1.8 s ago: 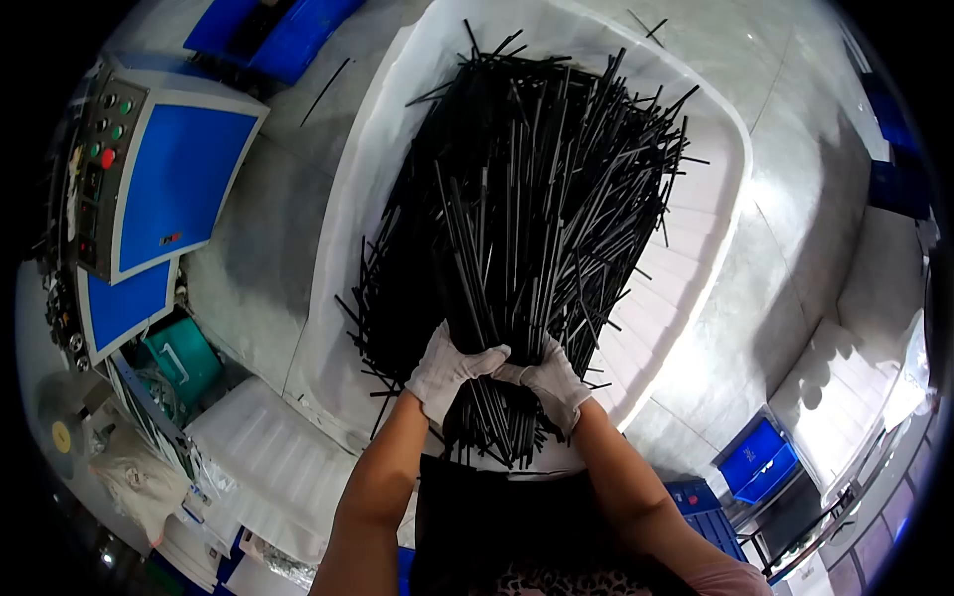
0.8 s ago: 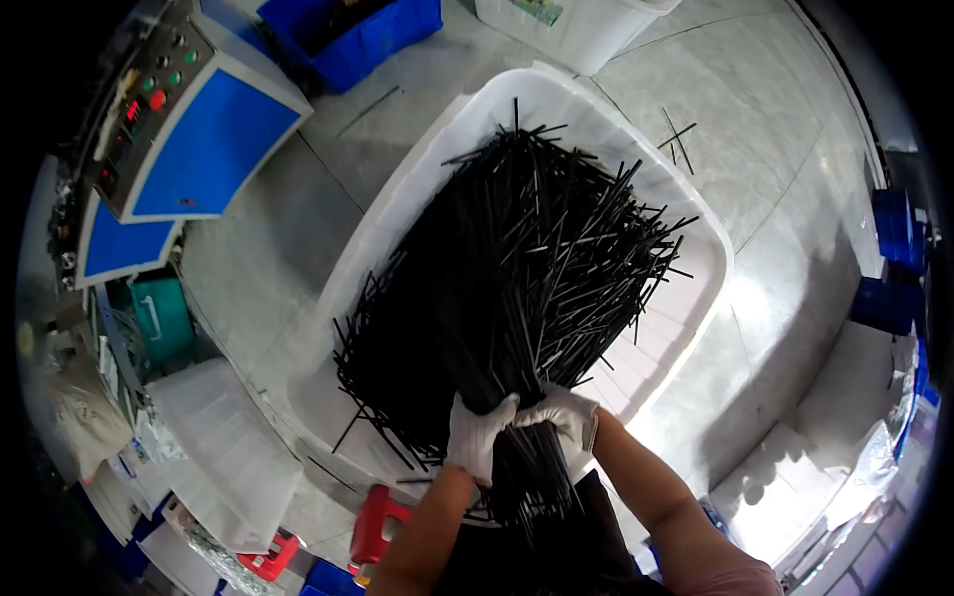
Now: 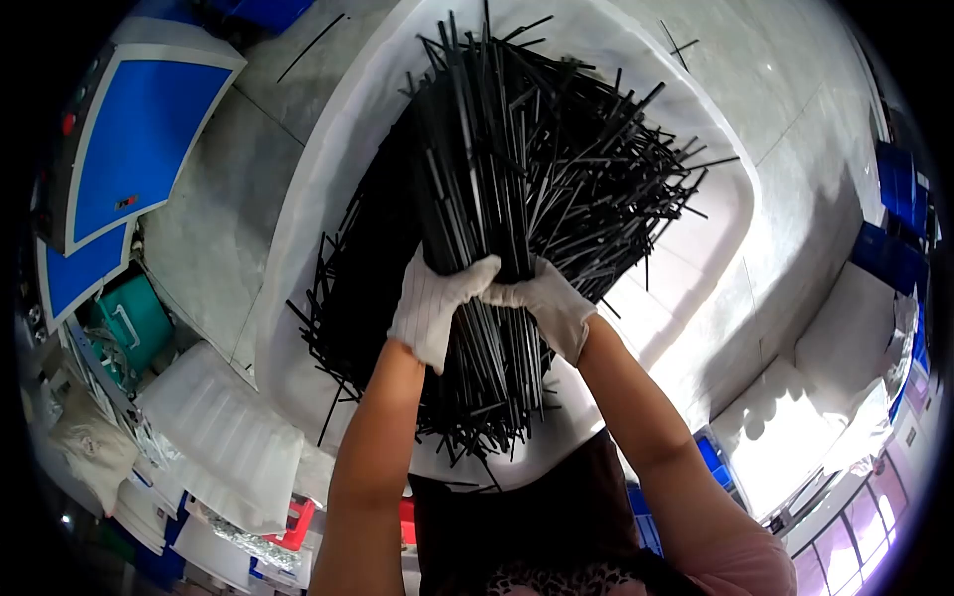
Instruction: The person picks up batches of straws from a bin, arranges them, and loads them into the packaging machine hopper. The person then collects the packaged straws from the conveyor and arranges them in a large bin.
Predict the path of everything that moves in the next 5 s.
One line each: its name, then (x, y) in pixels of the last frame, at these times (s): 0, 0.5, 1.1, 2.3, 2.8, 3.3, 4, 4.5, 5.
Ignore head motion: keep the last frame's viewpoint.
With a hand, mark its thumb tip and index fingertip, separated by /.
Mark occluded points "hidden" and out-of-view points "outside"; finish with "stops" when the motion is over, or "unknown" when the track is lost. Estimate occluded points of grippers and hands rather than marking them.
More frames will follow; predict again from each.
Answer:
bundle of black straws: (477, 246) (514, 302) (507, 325) (532, 322) (410, 255) (509, 284) (421, 267) outside outside
left hand: (497, 274)/(471, 245) (496, 341)/(507, 304) (536, 368)/(533, 360) (550, 338)/(552, 321) (381, 251)/(401, 231) (508, 294)/(510, 281) (395, 250)/(403, 237) outside outside
right hand: (474, 297)/(499, 265) (553, 359)/(525, 279) (530, 391)/(522, 326) (553, 352)/(537, 289) (399, 279)/(389, 244) (520, 306)/(522, 261) (405, 268)/(393, 240) outside outside

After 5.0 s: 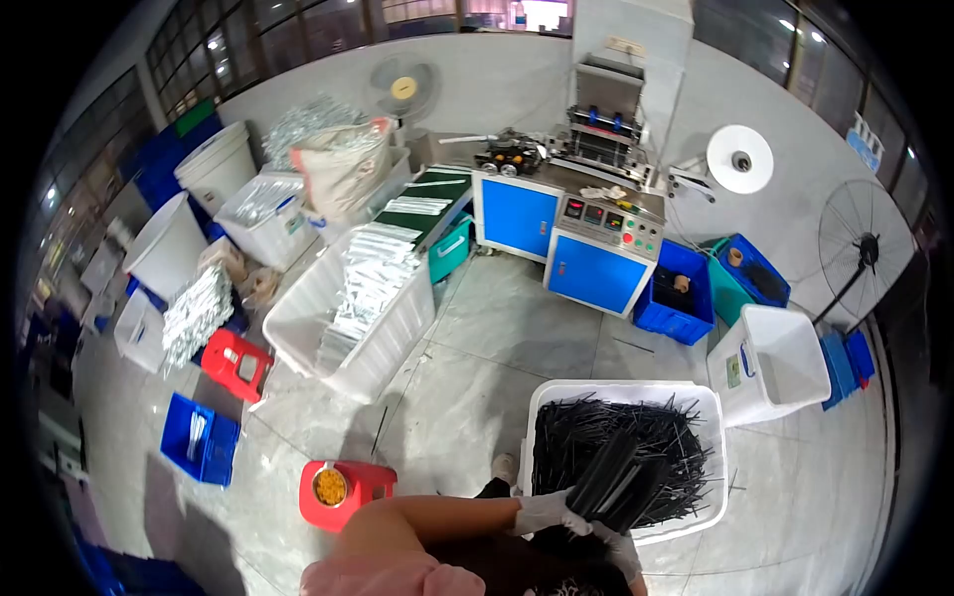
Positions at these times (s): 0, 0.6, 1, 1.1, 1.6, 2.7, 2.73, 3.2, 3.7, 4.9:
bundle of black straws: (611, 499) (538, 422) (488, 316) (496, 293) (543, 206) (594, 43) (596, 44) (611, 63) (602, 66) hidden
left hand: (586, 527)/(601, 517) (506, 434)/(517, 434) (449, 314)/(473, 320) (461, 291)/(486, 295) (538, 229)/(538, 221) (608, 63)/(610, 47) (610, 65)/(612, 47) (614, 57)/(610, 58) (572, 53)/(581, 51) (584, 68)/(582, 71)
right hand: (595, 522)/(594, 510) (545, 453)/(550, 434) (519, 345)/(518, 325) (523, 317)/(521, 302) (532, 210)/(533, 215) (600, 48)/(588, 45) (601, 48)/(590, 46) (609, 68)/(604, 66) (606, 71)/(597, 62) (606, 69)/(613, 62)

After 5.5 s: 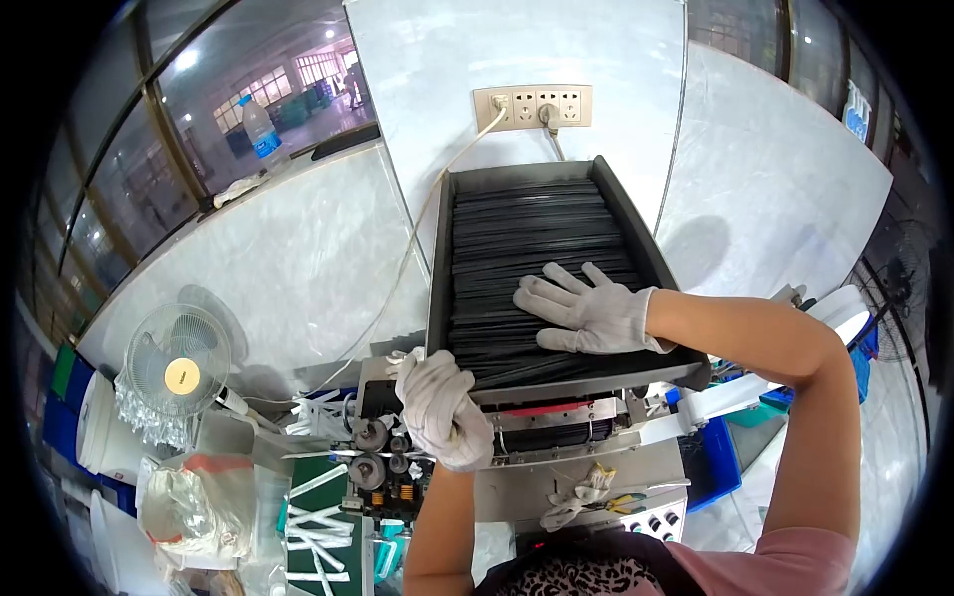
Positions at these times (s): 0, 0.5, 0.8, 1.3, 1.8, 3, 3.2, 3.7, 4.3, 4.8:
left hand: (455, 390)/(465, 375) (453, 388)/(457, 379) (518, 484)/(488, 473) (534, 587)/(528, 585) outside outside outside outside outside outside
right hand: (542, 343)/(528, 295) (584, 406)/(539, 365) (583, 389)/(542, 356) (585, 366)/(566, 341) (503, 523)/(494, 500) outside outside outside outside outside

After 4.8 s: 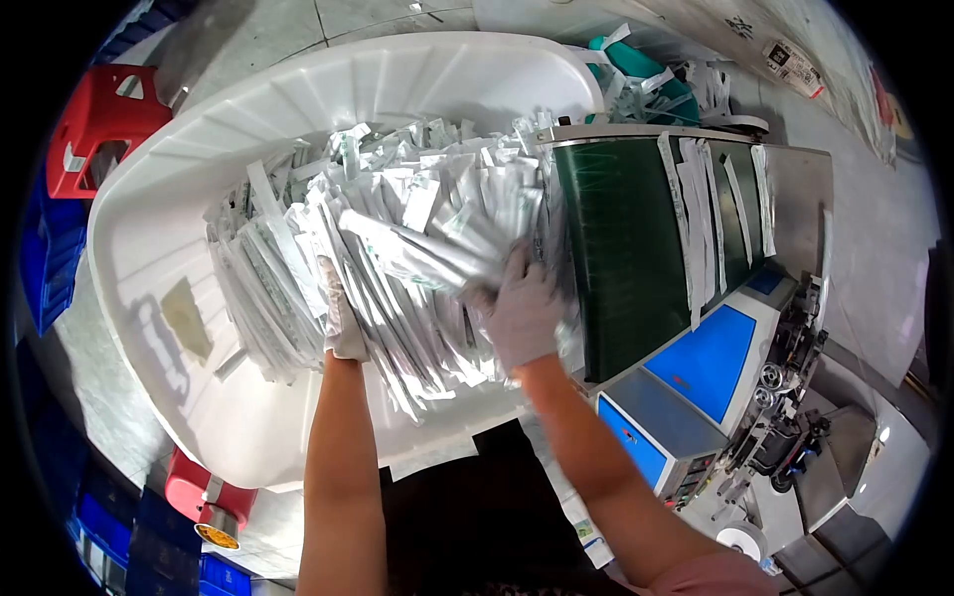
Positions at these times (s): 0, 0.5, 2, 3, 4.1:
bunch of white wrapped straws: (417, 291) (426, 289) (391, 283) (329, 295) (279, 310)
left hand: (316, 262)/(354, 249) (317, 260)/(356, 250) (320, 296)/(286, 306) (241, 317)/(253, 304) (254, 323)/(219, 322)
right hand: (464, 290)/(523, 244) (537, 249)/(566, 250) (453, 307)/(482, 277) (421, 277)/(446, 247) (325, 243)/(373, 224)

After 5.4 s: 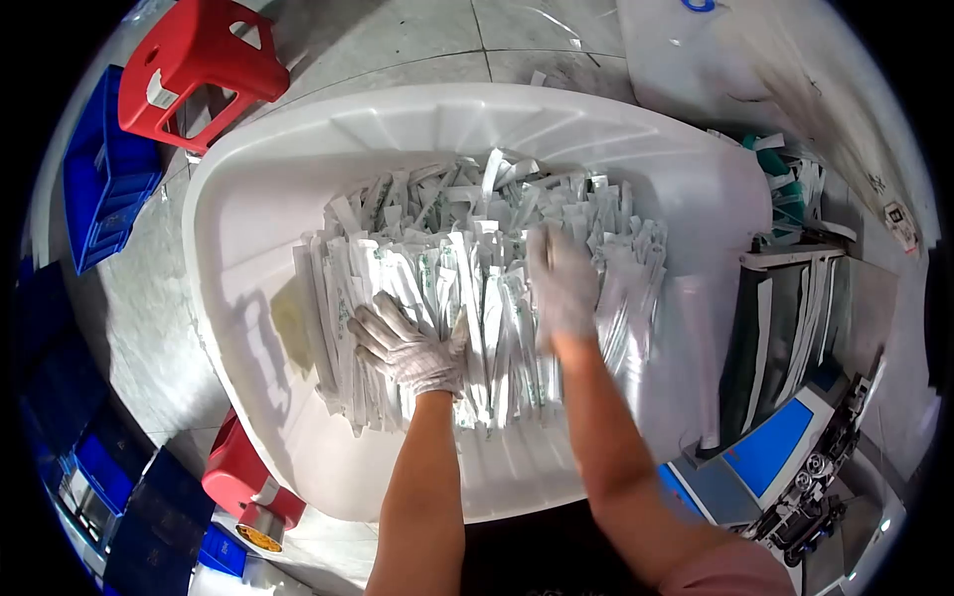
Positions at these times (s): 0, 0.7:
right hand: (522, 238)/(537, 238) (665, 183)/(658, 157)

